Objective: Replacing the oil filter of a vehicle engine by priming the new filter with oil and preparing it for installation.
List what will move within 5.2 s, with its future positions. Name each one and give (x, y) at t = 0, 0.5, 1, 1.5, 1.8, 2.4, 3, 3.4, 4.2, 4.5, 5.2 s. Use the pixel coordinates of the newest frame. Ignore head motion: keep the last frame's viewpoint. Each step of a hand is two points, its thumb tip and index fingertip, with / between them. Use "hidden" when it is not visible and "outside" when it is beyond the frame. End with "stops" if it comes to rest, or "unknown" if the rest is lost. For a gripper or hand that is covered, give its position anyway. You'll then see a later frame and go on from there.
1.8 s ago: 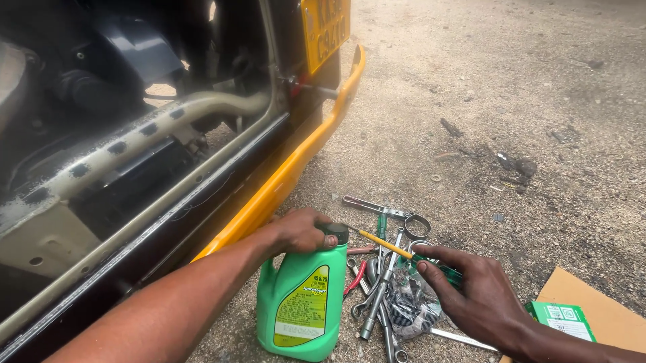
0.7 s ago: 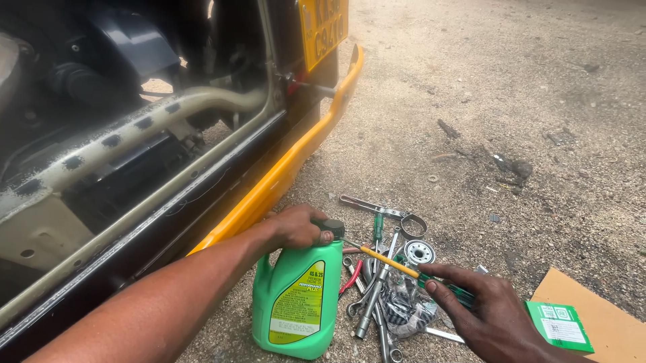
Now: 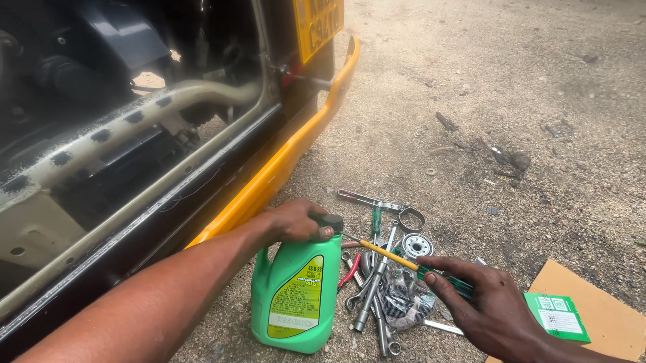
screwdriver with green handle and yellow shaft: (418, 268) (399, 252) (419, 266) (415, 266) (416, 266) (399, 270) (388, 212) (376, 198) (403, 238) (385, 211) (365, 198)
left hand: (332, 235)/(334, 224) (333, 240)/(335, 228) (334, 238)/(334, 224) (332, 238)/(333, 226) (332, 238)/(332, 225) (326, 241)/(332, 228) (328, 249)/(330, 239) (327, 248)/(331, 237) (326, 254)/(329, 242) stops
right hand: (430, 280)/(423, 266) (410, 261)/(407, 252) (422, 278)/(420, 261) (418, 279)/(414, 262) (420, 279)/(417, 261) (418, 293)/(401, 263) (394, 213)/(386, 212) (382, 201)/(373, 204) (422, 248)/(407, 241) (392, 214)/(387, 214) (368, 196)/(363, 201)

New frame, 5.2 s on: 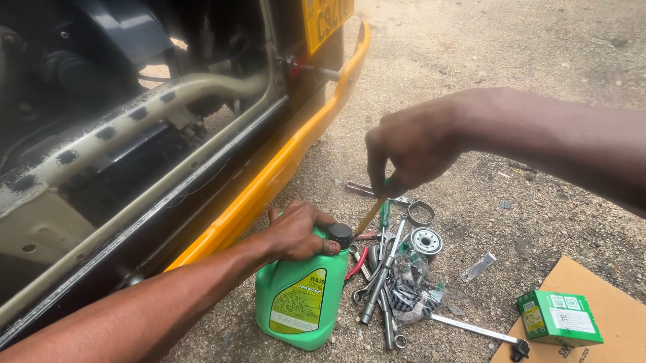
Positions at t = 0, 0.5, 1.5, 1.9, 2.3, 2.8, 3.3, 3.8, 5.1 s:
screwdriver with green handle and yellow shaft: (383, 199) (366, 184) (370, 189) (356, 177) (348, 178) (346, 177) (340, 220) (398, 236) (422, 210)
left hand: (340, 254)/(342, 238) (338, 255)/(343, 237) (336, 262)/(343, 245) (337, 265)/(343, 246) (337, 270)/(344, 251) (335, 271)/(343, 253) (331, 278)/(344, 262) (338, 271)/(343, 248) (331, 267)/(337, 245)
right hand: (386, 198)/(380, 201) (371, 173)/(369, 173) (351, 127)/(366, 143) (327, 117)/(330, 122) (319, 116)/(316, 122) (317, 120)/(316, 125) (292, 168)/(300, 175) (337, 204)/(349, 202) (363, 228)/(375, 232)

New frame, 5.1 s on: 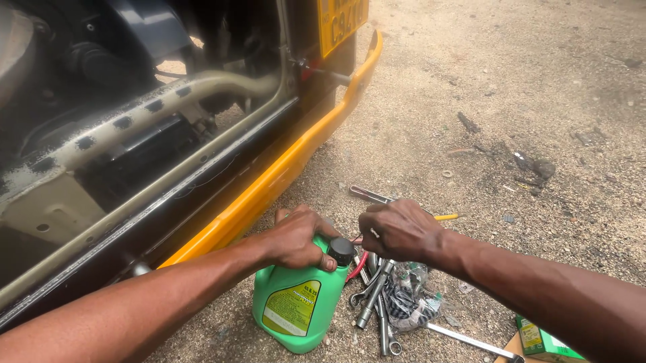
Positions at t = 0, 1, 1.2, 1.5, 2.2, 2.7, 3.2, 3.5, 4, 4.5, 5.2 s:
green plastic oil bottle: (298, 298) (306, 293) (308, 294) (304, 299) (310, 298) (319, 292) (319, 289) (314, 291) (314, 292) (315, 288) (315, 281)
screwdriver with green handle and yellow shaft: (432, 218) (412, 187) (414, 263) (401, 281) (446, 280) (421, 253) (414, 251) (384, 259) (410, 260) (393, 260) (524, 193)
left hand: (336, 267)/(344, 246) (340, 293)/(338, 229) (343, 293)/(334, 216) (340, 293)/(334, 210) (345, 297)/(337, 218) (353, 290)/(337, 220) (354, 287)/(335, 217) (351, 287)/(334, 216) (354, 281)/(333, 211) (356, 275)/(336, 189) (355, 269)/(349, 227)
right hand: (371, 231)/(382, 236) (352, 227)/(353, 209) (349, 225)/(350, 221) (340, 218)/(345, 238) (354, 229)/(379, 251) (344, 221)/(368, 235) (345, 221)/(356, 228) (341, 200)/(347, 215) (332, 200)/(349, 222) (336, 203)/(331, 213) (465, 148)/(464, 142)

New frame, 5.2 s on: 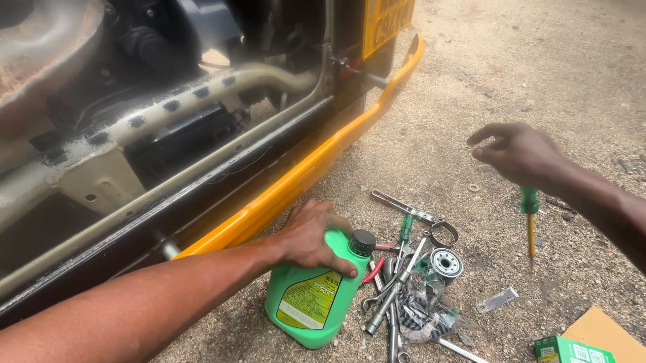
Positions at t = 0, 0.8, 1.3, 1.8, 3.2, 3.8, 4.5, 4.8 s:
screwdriver with green handle and yellow shaft: (530, 212) (459, 259) (462, 265) (450, 240) (461, 332) stops
black bottle cap: (362, 242) (362, 242) (362, 242) (362, 242) hidden (352, 245) (354, 257) (356, 252)
left hand: (354, 281)/(350, 237) (356, 263)/(350, 234) (349, 262)/(347, 235) (348, 264)/(345, 234) (342, 297)/(328, 230) (347, 295)/(328, 229) stops
right hand: (471, 164)/(470, 158) (575, 200)/(571, 224) (584, 234)/(572, 242) (541, 192)/(518, 208) (348, 247)/(369, 252) (346, 255)/(375, 252) (371, 265)/(368, 259) (362, 268)/(358, 250)

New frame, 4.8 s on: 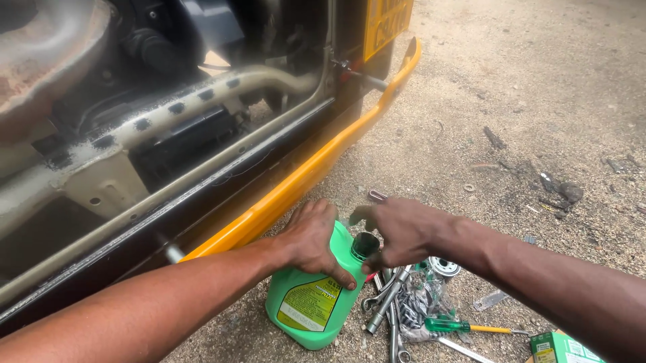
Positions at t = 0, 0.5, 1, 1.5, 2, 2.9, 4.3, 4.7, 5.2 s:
screwdriver with green handle and yellow shaft: (468, 327) (468, 327) (468, 327) (468, 327) (468, 327) (470, 269) (377, 171) (426, 152) (413, 168)
black bottle cap: (365, 245) (374, 248) (365, 251) (503, 308) (620, 356) hidden hidden hidden hidden
left hand: (352, 291)/(329, 226) (358, 294)/(336, 226) (352, 296)/(329, 226) (353, 292)/(327, 224) (335, 308)/(315, 229) (319, 317)/(316, 238) (362, 279)/(347, 253) (342, 241)/(345, 241) (333, 251)/(356, 213)
right hand: (367, 261)/(362, 243) (377, 251)/(371, 238) (362, 253)/(366, 241) (459, 293)/(468, 285) (550, 317)/(548, 309) (475, 282)/(471, 284) (367, 223)/(377, 202) (395, 194)/(403, 177) (386, 210)/(396, 192)

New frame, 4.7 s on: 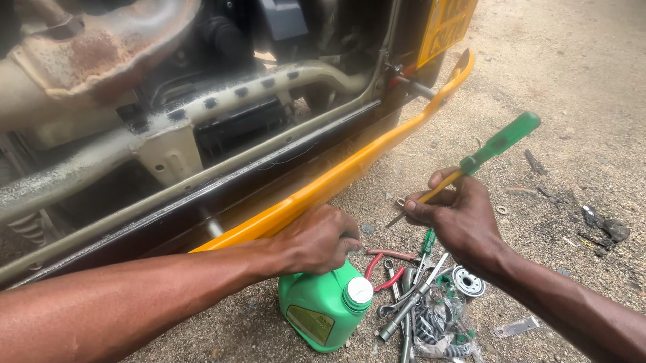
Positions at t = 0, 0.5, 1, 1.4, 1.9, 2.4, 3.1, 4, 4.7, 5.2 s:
screwdriver with green handle and yellow shaft: (463, 169) (443, 183) (437, 187) (425, 202) (407, 208) (402, 206) (377, 243) (356, 307) (361, 269) (405, 221)
left hand: (353, 247)/(356, 247) (343, 256)/(370, 220) (352, 256)/(369, 237) (366, 259)/(351, 263) (358, 266)/(346, 260) (359, 260)/(349, 260) (361, 256)/(348, 259) (360, 257)/(342, 265) (343, 263)/(336, 257) (345, 252)/(329, 258)
right hand: (414, 205)/(424, 189) (403, 221)/(415, 204) (397, 230)/(407, 209) (385, 248)/(396, 229) (371, 253)/(383, 235) (373, 252)/(384, 233) (374, 290)/(390, 271) (377, 313)/(377, 314) (363, 294)/(367, 289) (353, 251)/(379, 248)

